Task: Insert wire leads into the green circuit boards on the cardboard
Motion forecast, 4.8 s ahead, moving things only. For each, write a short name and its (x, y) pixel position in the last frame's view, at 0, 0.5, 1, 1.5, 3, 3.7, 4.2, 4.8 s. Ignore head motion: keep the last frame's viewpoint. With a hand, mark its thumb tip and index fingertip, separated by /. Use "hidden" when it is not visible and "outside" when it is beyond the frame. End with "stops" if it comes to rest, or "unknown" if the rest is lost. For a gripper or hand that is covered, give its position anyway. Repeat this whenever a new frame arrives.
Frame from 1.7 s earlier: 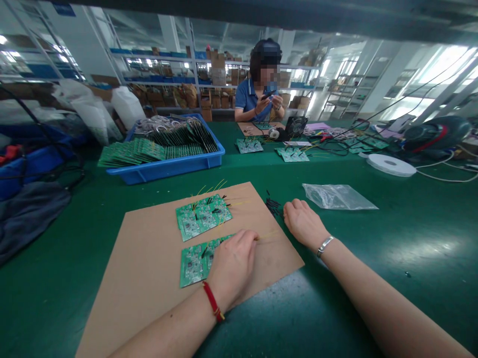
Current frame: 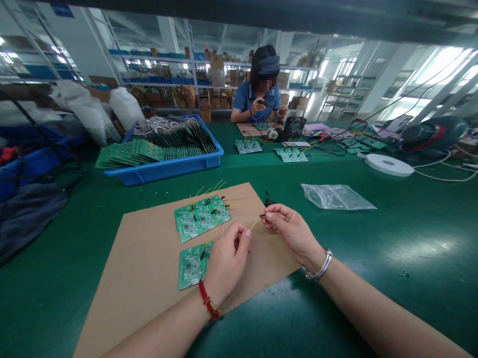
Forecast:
short black sleeve tube: (263, 216) (263, 216) (262, 217) (258, 222) (254, 226) (245, 245) hidden hidden
yellow wire lead: (254, 225) (255, 225) (254, 226) (253, 228) (250, 231) (247, 242) hidden hidden
left hand: (249, 230)/(250, 243) (250, 231)/(250, 244) (251, 231)/(250, 245) (250, 232)/(250, 242) (251, 233)/(251, 233) (189, 239)/(188, 220) (204, 285)/(206, 241) (208, 289)/(205, 244)
right hand: (264, 213)/(266, 213) (265, 213)/(266, 212) (265, 214)/(265, 212) (265, 215)/(263, 200) (259, 222)/(257, 206) (269, 214)/(260, 205) (229, 242)/(219, 246) (217, 241)/(216, 240)

